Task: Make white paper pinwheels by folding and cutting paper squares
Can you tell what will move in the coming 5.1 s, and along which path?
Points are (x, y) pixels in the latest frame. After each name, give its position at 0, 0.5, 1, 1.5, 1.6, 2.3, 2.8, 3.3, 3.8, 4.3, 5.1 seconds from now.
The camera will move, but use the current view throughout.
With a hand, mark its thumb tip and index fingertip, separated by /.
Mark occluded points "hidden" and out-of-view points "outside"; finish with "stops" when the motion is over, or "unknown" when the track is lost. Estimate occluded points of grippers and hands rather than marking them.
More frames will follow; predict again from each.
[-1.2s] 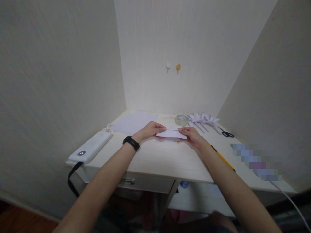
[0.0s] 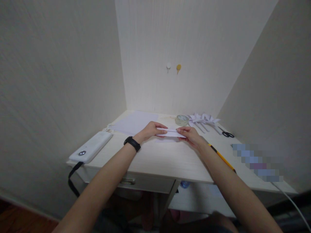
right hand: (177, 131)/(176, 131) (175, 134)/(174, 133) (174, 137)/(175, 134) (173, 135)/(174, 136) (173, 136)/(174, 138) (176, 132)/(174, 131) (175, 134)/(175, 131) (175, 134)/(176, 132) (175, 133)/(175, 130) (177, 131)/(176, 130) (176, 134)/(176, 131)

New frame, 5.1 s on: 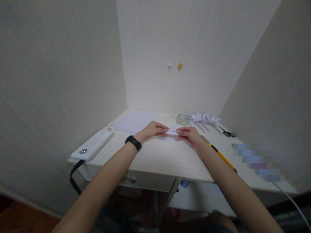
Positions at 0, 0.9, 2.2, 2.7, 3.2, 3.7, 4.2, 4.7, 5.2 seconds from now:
white paper sheet rolled into a stick: (172, 132) (172, 132) (172, 132) (172, 133) (171, 133) (171, 133) (171, 133) (172, 133) (164, 132)
right hand: (177, 133)/(177, 130) (176, 133)/(175, 131) (177, 133)/(176, 130) (176, 135)/(175, 131) (175, 136)/(175, 132) (174, 135)/(174, 131) (174, 134)/(174, 132) (173, 134)/(174, 132) (171, 135)/(171, 133)

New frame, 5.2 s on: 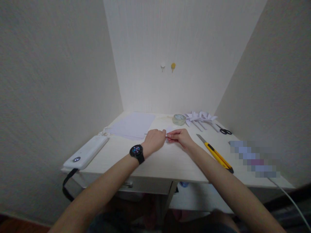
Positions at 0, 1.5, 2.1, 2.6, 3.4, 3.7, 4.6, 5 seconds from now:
white paper sheet rolled into a stick: (159, 135) (168, 118) (169, 117) (169, 116) (167, 115) (163, 112) (168, 123) (164, 127)
yellow utility knife: (215, 153) (190, 128) (186, 124) (186, 121) (183, 119) (185, 119) (214, 143) (214, 143)
left hand: (165, 136)/(163, 136) (171, 118)/(168, 120) (171, 118)/(169, 119) (170, 118)/(169, 119) (169, 118)/(167, 119) (166, 115)/(165, 116) (179, 128)/(179, 126) (168, 130)/(170, 129)
right hand: (166, 137)/(167, 135) (184, 125)/(184, 129) (180, 124)/(181, 126) (179, 122)/(181, 123) (179, 121)/(179, 118) (179, 120)/(180, 118) (211, 142)/(214, 146) (211, 142)/(215, 146)

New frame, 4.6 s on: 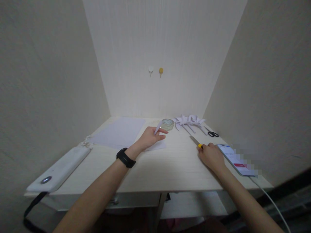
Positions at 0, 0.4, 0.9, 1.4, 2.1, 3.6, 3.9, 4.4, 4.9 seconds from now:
white paper sheet rolled into a stick: (156, 131) (152, 134) (153, 137) (154, 136) (156, 138) (160, 140) (160, 140) (160, 143) (160, 144)
yellow utility knife: (202, 149) (202, 149) (208, 157) stops
left hand: (167, 136)/(167, 133) (156, 138)/(159, 136) (161, 142)/(163, 140) (160, 143)/(163, 140) (156, 144)/(160, 141) (160, 139)/(160, 139) (159, 140)/(159, 142) (159, 143)/(159, 144) (159, 144)/(160, 147)
right hand: (200, 147)/(203, 150) (200, 147)/(204, 150) (162, 135)/(162, 135) (161, 138)/(162, 139) (161, 135)/(166, 127) (168, 137)/(175, 131) (167, 138)/(174, 132) (163, 141)/(165, 143) (163, 143)/(163, 145)

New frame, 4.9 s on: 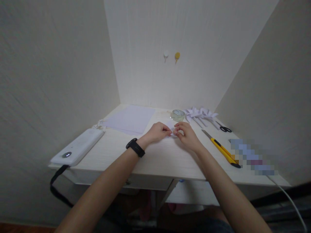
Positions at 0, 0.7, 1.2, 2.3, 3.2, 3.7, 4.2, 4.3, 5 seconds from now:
white paper sheet rolled into a stick: (172, 133) (172, 133) (171, 134) (171, 133) (172, 134) (174, 127) (171, 124) stops
left hand: (171, 133)/(171, 135) (171, 133)/(172, 136) (172, 134)/(171, 136) (171, 132)/(173, 132) (172, 135)/(173, 135) (174, 130)/(176, 127) (174, 125)/(177, 121) (173, 124)/(177, 122) (172, 124)/(177, 124)
right hand: (175, 131)/(175, 133) (174, 134)/(175, 134) (173, 135)/(174, 131) (173, 133)/(171, 134) (174, 135)/(173, 136) (177, 127)/(177, 127) (174, 122)/(171, 124) (173, 122)/(171, 123) (174, 123)/(173, 126)

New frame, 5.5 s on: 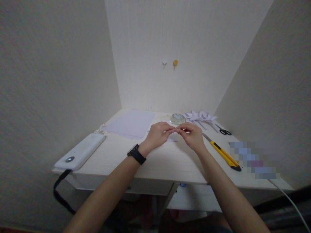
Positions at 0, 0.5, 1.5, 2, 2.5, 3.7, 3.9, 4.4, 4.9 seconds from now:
white paper sheet rolled into a stick: (170, 130) (164, 135) (164, 136) (165, 137) (167, 138) (164, 138) stops
left hand: (174, 131)/(176, 131) (171, 137)/(171, 139) (171, 142)/(170, 144) stops
right hand: (175, 128)/(176, 131) (176, 138)/(173, 139) (172, 145)/(173, 145) (175, 144)/(175, 145) (177, 145)/(178, 146) (176, 142)/(172, 143) (175, 144)/(171, 145) (179, 145)/(173, 145) (174, 144)/(172, 146)

